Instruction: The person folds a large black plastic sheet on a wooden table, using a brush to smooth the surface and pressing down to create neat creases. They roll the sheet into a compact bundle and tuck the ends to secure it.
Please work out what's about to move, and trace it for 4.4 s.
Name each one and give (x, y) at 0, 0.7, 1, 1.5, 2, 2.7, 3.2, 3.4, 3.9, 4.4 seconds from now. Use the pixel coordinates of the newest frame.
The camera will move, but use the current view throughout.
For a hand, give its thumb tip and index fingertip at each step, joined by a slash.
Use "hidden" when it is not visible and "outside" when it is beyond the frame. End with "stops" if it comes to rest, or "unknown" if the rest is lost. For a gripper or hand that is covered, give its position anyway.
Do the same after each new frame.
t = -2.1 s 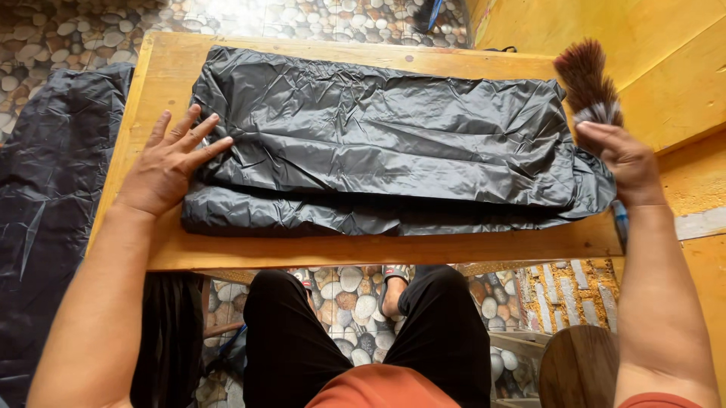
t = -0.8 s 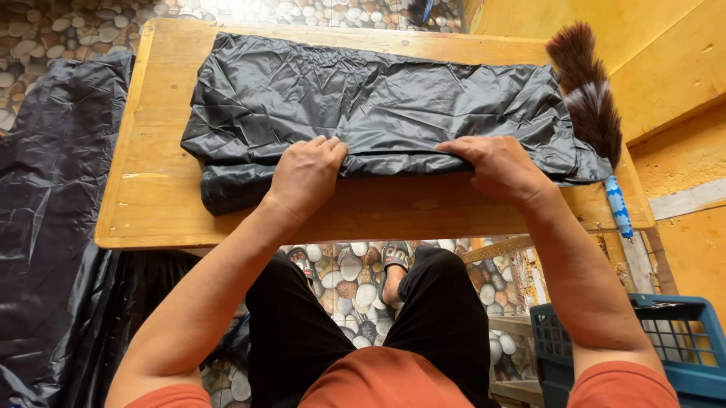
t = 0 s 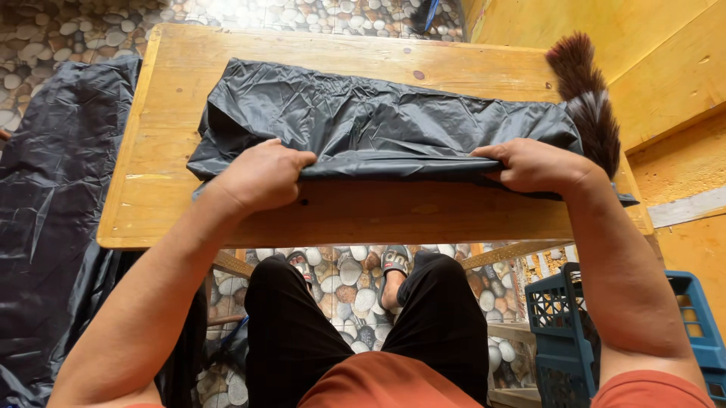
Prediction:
black plastic sheet: (391, 134) (395, 154) (401, 162) (395, 158) (405, 157) (399, 147) (406, 141) (406, 140) (401, 143) (395, 146)
left hand: (297, 181)/(313, 165) (268, 198)/(271, 197) (271, 165)/(268, 174) (272, 149)/(268, 159) (268, 143)/(264, 150) (256, 114)/(243, 132) (271, 106)/(260, 112) (271, 106)/(262, 106) (270, 109)/(259, 106) (279, 116)/(275, 108)
right hand: (492, 175)/(467, 162) (495, 180)/(485, 165) (493, 184)/(485, 165) (613, 206)/(584, 159) (596, 168)/(596, 153) (564, 156)/(563, 143) (563, 147)/(564, 141) (556, 144)/(562, 144) (555, 145)/(565, 143) (558, 144)/(558, 121)

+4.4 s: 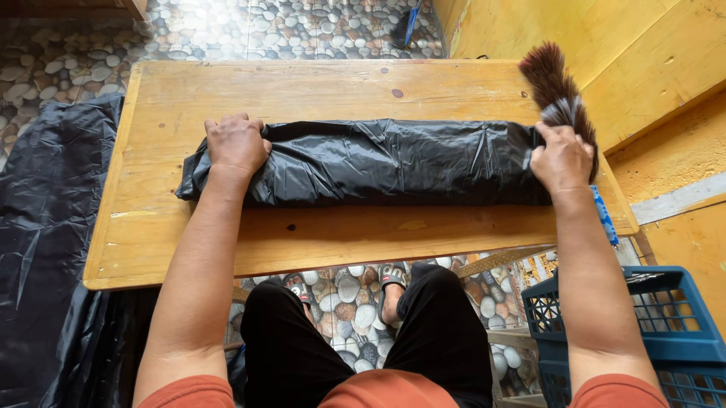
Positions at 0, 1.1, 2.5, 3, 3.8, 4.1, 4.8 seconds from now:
black plastic sheet: (380, 162) (377, 162) (372, 165) (369, 163) (370, 164) (366, 173) (372, 169)
feather duster with blue handle: (571, 125) (571, 125) (571, 125) (569, 124) (557, 147) (420, 203) (483, 192)
left hand: (264, 141)/(260, 133) (253, 129)/(225, 116) (349, 154)/(325, 127) (344, 155)/(320, 130) stops
right hand: (538, 149)/(536, 127) (409, 155)/(417, 130) (481, 138)/(485, 121) (557, 136)/(560, 126) (554, 216)/(559, 178) (452, 279)/(442, 244) (498, 269)/(488, 245)

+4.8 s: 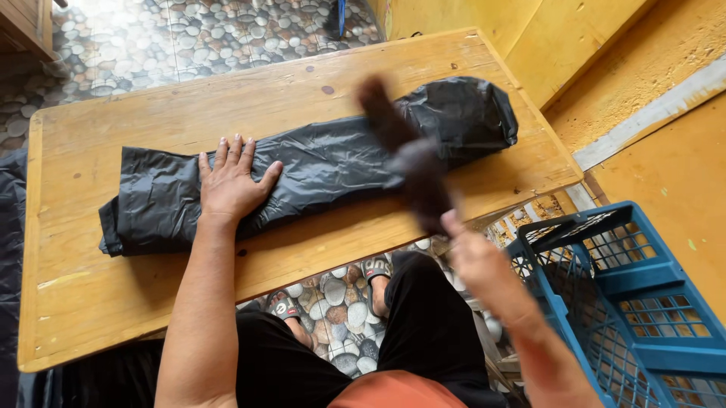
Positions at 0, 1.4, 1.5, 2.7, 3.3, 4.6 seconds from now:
black plastic sheet: (318, 170) (334, 166) (337, 167) (325, 163) stops
feather duster with blue handle: (420, 172) (301, 258) (303, 246) (543, 109) (514, 77) (516, 103)
left hand: (281, 163)/(253, 143) (318, 127)/(275, 136) (323, 142)/(274, 142) (297, 149)/(259, 159) (280, 156)/(253, 166) (190, 182)/(166, 161)
right hand: (457, 243)/(445, 220) (356, 336)/(335, 296) (338, 313)/(316, 274) (550, 161)/(552, 139) (476, 107)/(479, 76) (410, 105)/(413, 88)

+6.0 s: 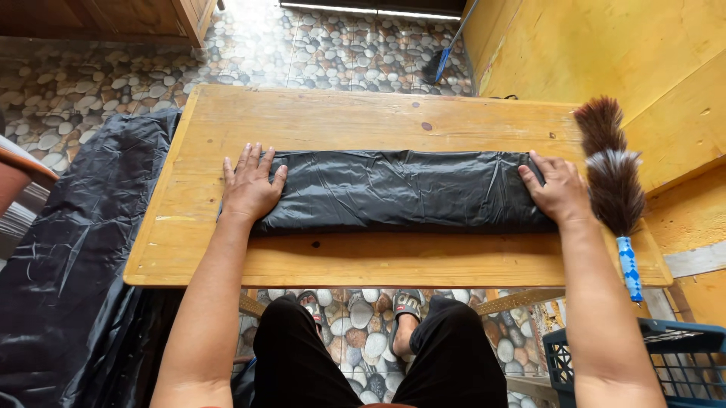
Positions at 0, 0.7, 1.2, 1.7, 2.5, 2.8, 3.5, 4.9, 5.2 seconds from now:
black plastic sheet: (403, 190) (407, 189) (410, 191) (404, 190) (417, 192) (413, 192) (415, 189) (442, 191) (439, 191)
left hand: (285, 168)/(272, 149) (286, 167)/(273, 153) (267, 165)/(237, 150) (273, 164)/(240, 164) (269, 163)/(248, 159) (261, 169)/(231, 173) (278, 185)/(255, 177) (299, 206)/(307, 185) (301, 206)/(307, 190)
right hand: (521, 169)/(531, 154) (510, 155)/(519, 143) (499, 166)/(505, 158) (498, 168)/(505, 159) (291, 204)/(287, 183) (292, 205)/(287, 184) (291, 202)/(285, 172) (310, 161)/(314, 149) (291, 159)/(280, 153)

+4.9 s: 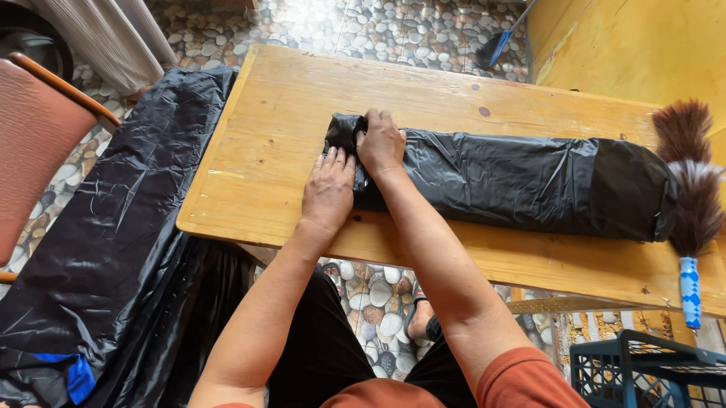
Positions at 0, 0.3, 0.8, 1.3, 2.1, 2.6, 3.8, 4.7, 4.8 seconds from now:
left hand: (344, 176)/(353, 156) (345, 176)/(353, 161) (349, 202)/(349, 157) (345, 171)/(325, 158) (362, 126)/(360, 127) (364, 145)/(361, 128) (365, 148)/(354, 105) (346, 162)/(321, 160) (351, 164)/(327, 161)
right hand: (359, 132)/(365, 120) (343, 127)/(334, 120) (344, 135)/(351, 136) (351, 142)/(350, 137) (358, 180)/(357, 149) (341, 192)/(355, 179) (367, 177)/(364, 137) (356, 182)/(346, 152) (357, 182)/(346, 152)

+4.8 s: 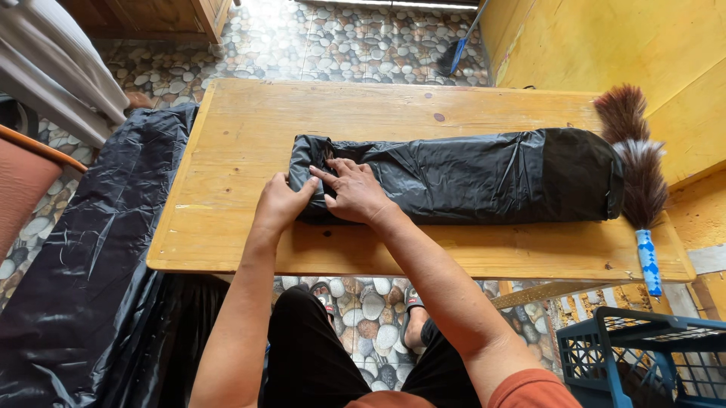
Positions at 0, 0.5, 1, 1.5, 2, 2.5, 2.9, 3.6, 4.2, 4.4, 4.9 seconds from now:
black plastic sheet: (456, 179) (458, 178) (460, 179) (473, 179) (475, 177) (474, 176) (476, 175) (475, 180) (467, 183) (462, 182) (455, 183)
left hand: (316, 182)/(294, 181) (324, 199)/(296, 194) (326, 198)/(300, 184) (342, 210)/(332, 183) (348, 210)/(357, 186) (355, 207)/(363, 193) (369, 222)/(361, 191) (366, 173)/(358, 154) stops
right hand: (325, 199)/(311, 170) (324, 199)/(312, 167) (334, 194)/(315, 160) (320, 138)/(335, 151) (352, 141)/(367, 132) (357, 145)/(350, 138) (364, 193)/(350, 153) (359, 205)/(356, 157) (481, 163)/(494, 145) (505, 160)/(515, 145) (534, 162)/(560, 155)

